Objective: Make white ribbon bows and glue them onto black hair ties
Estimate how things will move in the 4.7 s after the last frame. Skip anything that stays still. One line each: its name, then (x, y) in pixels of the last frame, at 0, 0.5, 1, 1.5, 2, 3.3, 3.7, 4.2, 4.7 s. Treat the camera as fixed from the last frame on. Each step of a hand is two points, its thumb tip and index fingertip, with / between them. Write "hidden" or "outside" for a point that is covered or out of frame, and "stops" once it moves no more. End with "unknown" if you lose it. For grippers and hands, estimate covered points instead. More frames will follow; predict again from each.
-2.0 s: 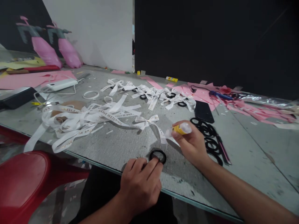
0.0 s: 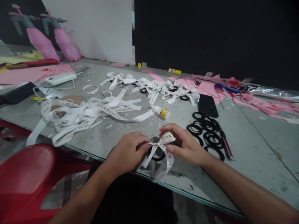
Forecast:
black hair tie: (158, 153) (158, 153) (158, 153) (155, 155) (154, 155) (155, 154) (155, 153) (156, 140) (157, 127)
white printed ribbon bow: (159, 145) (156, 146) (153, 146) (153, 147) (151, 147) (149, 146) (149, 145) (149, 147) (158, 128)
left hand: (152, 144)/(153, 147) (149, 145)/(150, 146) (148, 144)/(150, 145) (149, 151)/(152, 150) (148, 150)/(151, 151) (139, 144)/(142, 146) (139, 145)/(141, 146) (139, 145)/(140, 148) (136, 145)/(139, 149)

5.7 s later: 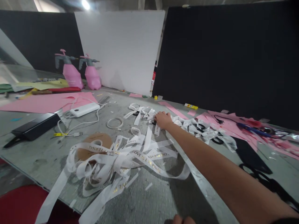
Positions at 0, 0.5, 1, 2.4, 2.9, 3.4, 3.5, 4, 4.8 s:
white ribbon strip with gold lettering: (173, 176) (173, 176) (173, 176) (178, 171) outside outside outside outside (216, 169)
right hand: (155, 121)/(156, 118) (165, 115)/(163, 114) (220, 152)/(211, 149) (248, 182)/(233, 182) (246, 193)/(233, 191) (242, 189)/(230, 186) (241, 188)/(229, 183) (244, 183)/(230, 182) (246, 179)/(233, 175)

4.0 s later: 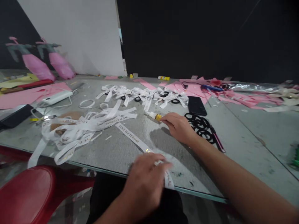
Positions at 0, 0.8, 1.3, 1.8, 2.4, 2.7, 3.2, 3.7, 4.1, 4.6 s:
white ribbon strip with gold lettering: (147, 151) (144, 114) (147, 110) (161, 112) (160, 110) (167, 106) (156, 109) (162, 117) (158, 115) (156, 112)
left hand: (160, 174)/(171, 164) (134, 104)/(133, 107) (152, 104)/(151, 110) (153, 105)/(154, 105) (149, 102)/(148, 109) (156, 111)/(163, 110) (156, 109)/(159, 116) (162, 118)/(167, 127) (158, 112)/(165, 118) (159, 109)/(164, 110)
right hand: (165, 120)/(159, 123) (166, 117)/(160, 118) (162, 120)/(160, 111) (173, 109)/(170, 111) (175, 108)/(174, 109) (183, 102)/(184, 103) (179, 108)/(183, 99) (170, 117)/(167, 116) (166, 121)/(162, 116) (162, 120)/(158, 121)

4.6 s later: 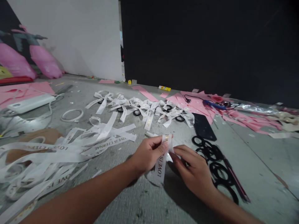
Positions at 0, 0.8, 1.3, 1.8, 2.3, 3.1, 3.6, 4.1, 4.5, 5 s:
white ribbon strip with gold lettering: (166, 144) (169, 148) (172, 144) (170, 146) (159, 142) (177, 186) (179, 195) (178, 178) (177, 176) (170, 149)
left hand: (172, 144)/(175, 140) (174, 151)/(175, 155) (173, 148)/(171, 148) (174, 149)/(172, 154) (162, 140)/(154, 151) (190, 202)/(178, 203) (185, 217)/(183, 210) (184, 199)/(174, 193) (187, 192)/(172, 188) (180, 153)/(169, 156)
right hand: (174, 155)/(168, 155) (169, 156)/(166, 158) (175, 149)/(173, 158) (173, 153)/(174, 147) (177, 159)/(169, 156) (175, 177)/(167, 156) (173, 176)/(164, 169) (175, 168)/(170, 150) (174, 159)/(176, 171) (176, 154)/(174, 162)

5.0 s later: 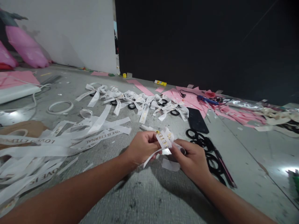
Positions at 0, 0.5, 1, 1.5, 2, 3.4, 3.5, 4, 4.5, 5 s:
white ribbon strip with gold lettering: (164, 141) (163, 140) (168, 154) (163, 144) (162, 142) (166, 145) (166, 145) (165, 146) (163, 145) (161, 139)
left hand: (174, 144)/(162, 147) (169, 145)/(162, 146) (175, 163)/(163, 158) (171, 146)/(165, 143) (169, 143)/(167, 139) (172, 149)/(169, 139) (172, 149)/(170, 140) (170, 147)/(168, 143) (172, 145)/(171, 140) (167, 138)/(167, 133)
right hand: (170, 145)/(168, 153) (171, 142)/(166, 137) (168, 151)/(166, 152) (167, 147)/(163, 147) (171, 141)/(168, 144) (169, 143)/(171, 144) (170, 143)/(171, 144) (169, 141)/(167, 145) (172, 143)/(169, 140) (172, 141)/(167, 141)

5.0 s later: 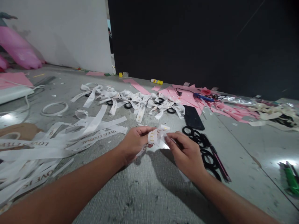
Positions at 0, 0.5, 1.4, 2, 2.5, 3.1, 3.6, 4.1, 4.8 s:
white ribbon strip with gold lettering: (156, 137) (155, 132) (160, 143) (162, 138) (162, 139) (163, 139) (160, 138) (159, 138) (163, 141)
left hand: (162, 136)/(162, 131) (157, 134)/(158, 130) (160, 140)/(165, 136) (159, 139)/(159, 135) (157, 140)/(160, 141) (163, 142)/(162, 138) (158, 135)/(157, 137) (155, 131)/(157, 139) (165, 139)/(161, 142)
right hand: (167, 139)/(163, 139) (167, 138)/(163, 139) (165, 143)/(163, 143) (164, 142)/(166, 138) (165, 140)/(165, 134) (167, 138)/(166, 131) (166, 139)/(169, 132) (164, 140)/(163, 140) (164, 139)/(163, 142)

